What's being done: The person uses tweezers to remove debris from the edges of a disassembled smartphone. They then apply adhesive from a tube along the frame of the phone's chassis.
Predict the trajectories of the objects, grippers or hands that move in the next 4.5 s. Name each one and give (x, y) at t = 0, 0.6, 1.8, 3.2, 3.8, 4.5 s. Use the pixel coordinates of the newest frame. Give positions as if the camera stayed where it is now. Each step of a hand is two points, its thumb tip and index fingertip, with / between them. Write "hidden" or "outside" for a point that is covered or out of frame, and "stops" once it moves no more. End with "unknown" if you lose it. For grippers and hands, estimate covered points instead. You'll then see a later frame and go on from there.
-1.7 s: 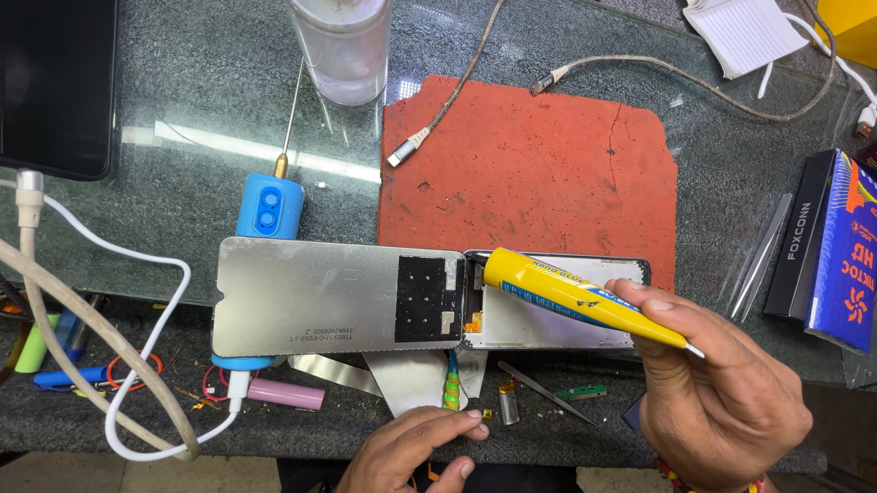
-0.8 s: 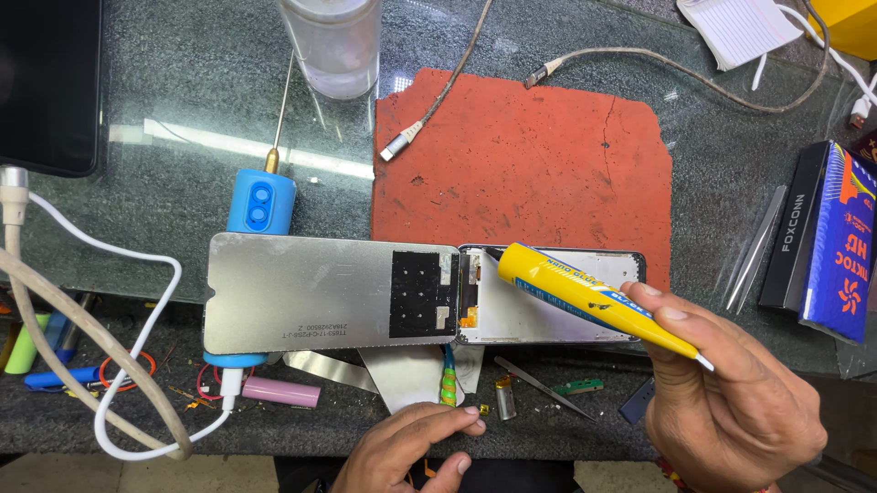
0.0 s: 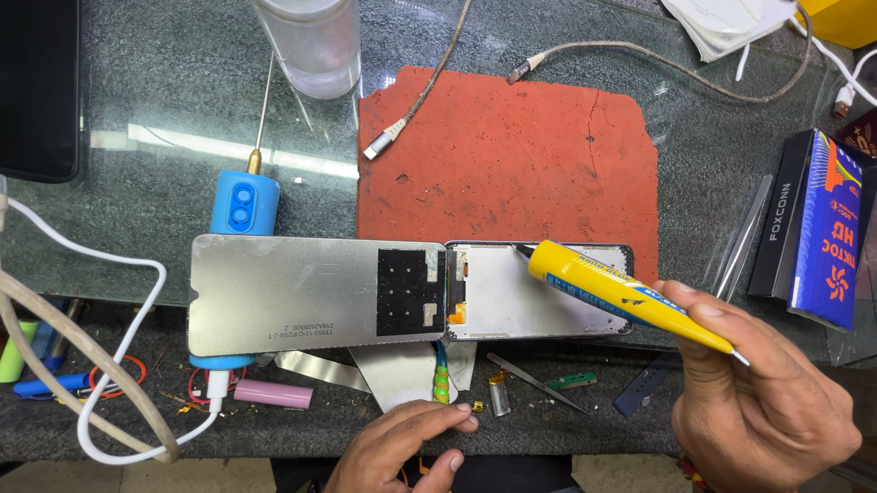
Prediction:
yellow and blue adhesive tube: (628, 297) (673, 300) (755, 310) (594, 337) (586, 339) (606, 340)
right hand: (681, 317)/(694, 307) (732, 328)/(748, 315) (813, 346)/(834, 325) (661, 336)/(653, 306) (648, 339)/(643, 310) (676, 351)/(661, 321)

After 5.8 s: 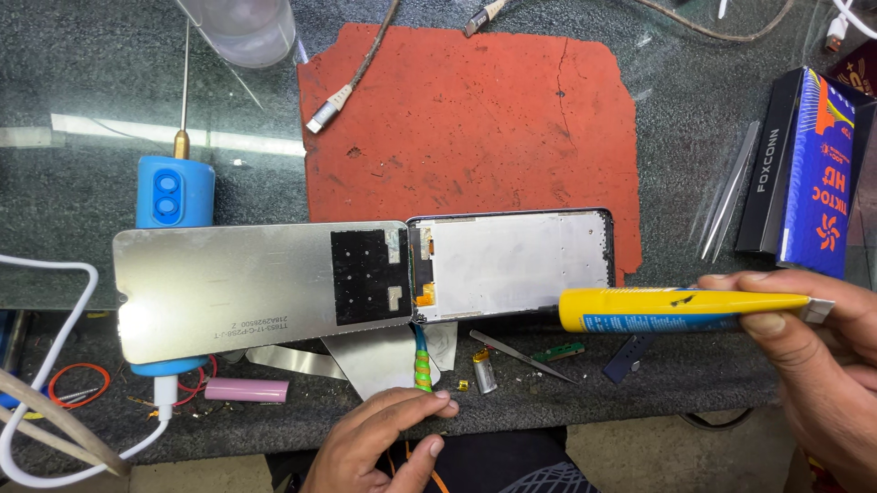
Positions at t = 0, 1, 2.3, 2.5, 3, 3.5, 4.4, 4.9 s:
yellow and blue adhesive tube: (682, 311) (745, 308) (769, 295) (766, 292) (778, 293) (856, 417) (737, 440) (741, 429)
right hand: (764, 312)/(747, 280) (827, 304)/(812, 280) (855, 292)/(840, 287) (855, 289)/(839, 284) (849, 297)/(836, 277) (822, 341)/(815, 295) (709, 374)/(671, 345) (717, 365)/(706, 303)

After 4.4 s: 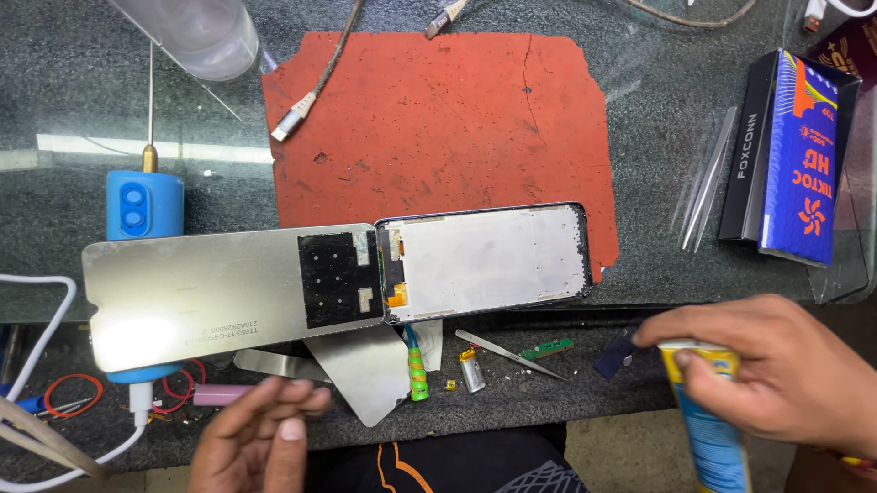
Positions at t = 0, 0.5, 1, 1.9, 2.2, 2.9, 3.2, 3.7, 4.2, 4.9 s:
yellow and blue adhesive tube: (713, 427) (725, 417) (750, 433) (786, 349) (783, 293) (510, 88) (360, 247) (367, 252) (366, 249) (360, 239)
phone screen panel with silver back: (234, 292) (234, 294) (225, 296) (209, 302) (389, 299) (483, 291) (480, 275) stops
left hand: (288, 419)/(270, 383) (241, 401)/(197, 359) (238, 406)/(185, 328) (174, 335)/(121, 332) (380, 373)/(283, 373) (536, 371)/(531, 376) (545, 368)/(533, 371) stops
right hand: (684, 362)/(647, 335) (700, 353)/(687, 291) (732, 379)/(693, 356) (791, 283)/(745, 264) (792, 209)/(735, 199) outside (348, 218)/(319, 185) (348, 238)/(332, 209) (354, 227)/(336, 205) (338, 209)/(330, 186)

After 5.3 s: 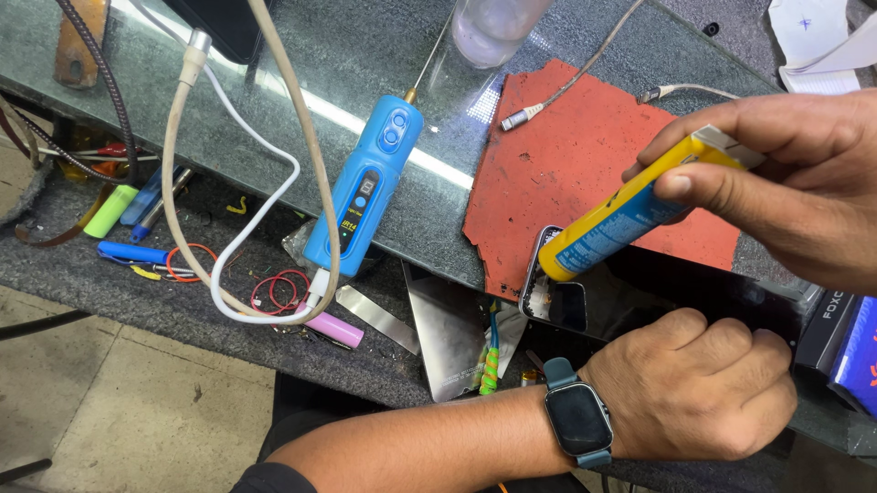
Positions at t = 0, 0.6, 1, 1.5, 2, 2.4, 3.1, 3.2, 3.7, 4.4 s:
yellow and blue adhesive tube: (637, 210) (655, 180) (671, 161) (755, 98) (700, 139) stops
phone screen panel with silver back: (674, 301) (678, 304) (679, 301) (683, 301) (685, 301) (662, 306) (658, 298) (657, 298) stops
left hand: (760, 378)/(731, 390) (756, 383)/(729, 401) (757, 384)/(724, 400) (759, 387)/(732, 401) (769, 386)/(744, 398) (784, 396)/(759, 404) (576, 379)/(565, 293) (573, 377)/(562, 285) (549, 404)/(519, 356) (386, 414)/(377, 397)
right hand: (672, 178)/(652, 160) (696, 148)/(676, 135) (718, 128)/(698, 107) (810, 71)/(788, 72) (870, 305)/(828, 274) (774, 313)/(737, 303) (774, 293)/(738, 284) (772, 292)/(737, 284) (769, 287)/(737, 281) (761, 292)/(726, 276)

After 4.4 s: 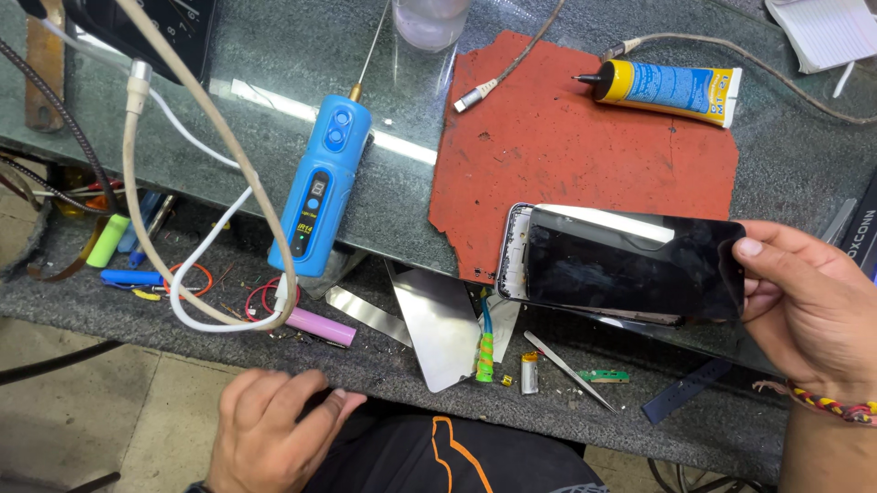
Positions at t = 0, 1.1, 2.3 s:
phone screen panel with silver back: (634, 263) (627, 265) (609, 265)
left hand: (365, 404)/(351, 389) (453, 423)/(426, 394) (511, 352)/(512, 259)
right hand: (749, 244)/(713, 231) (737, 245)/(710, 231) (712, 274)/(708, 239)

